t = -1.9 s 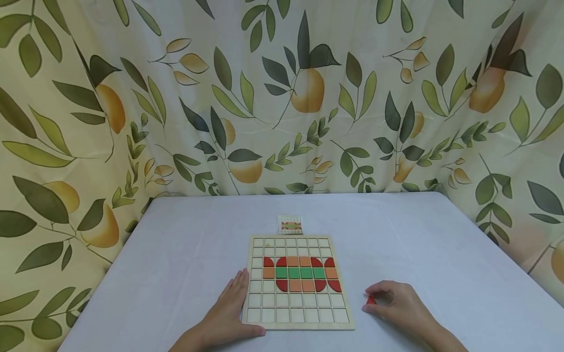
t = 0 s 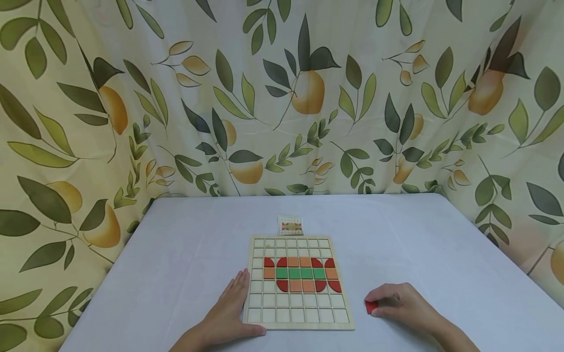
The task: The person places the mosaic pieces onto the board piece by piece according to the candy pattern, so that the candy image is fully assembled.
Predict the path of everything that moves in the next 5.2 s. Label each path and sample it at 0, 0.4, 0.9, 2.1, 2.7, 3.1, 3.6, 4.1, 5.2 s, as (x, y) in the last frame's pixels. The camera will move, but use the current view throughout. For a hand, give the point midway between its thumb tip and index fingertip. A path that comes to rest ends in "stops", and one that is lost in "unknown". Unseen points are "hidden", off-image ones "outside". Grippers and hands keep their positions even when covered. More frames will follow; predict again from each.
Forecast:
red quarter-circle mosaic piece: (371, 307) (364, 303) (344, 297) (303, 290) (285, 290) (277, 289) (275, 288) (272, 287) (268, 287)
right hand: (377, 306) (370, 302) (351, 295) (310, 288) (290, 289) (282, 288) (281, 287) (279, 286) (274, 284)

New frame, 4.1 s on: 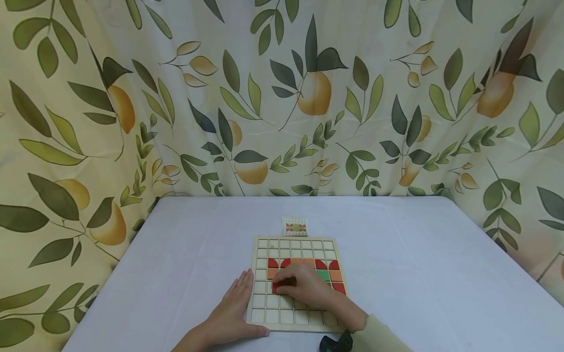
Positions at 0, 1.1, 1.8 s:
right hand: (283, 287) (278, 285) (337, 285)

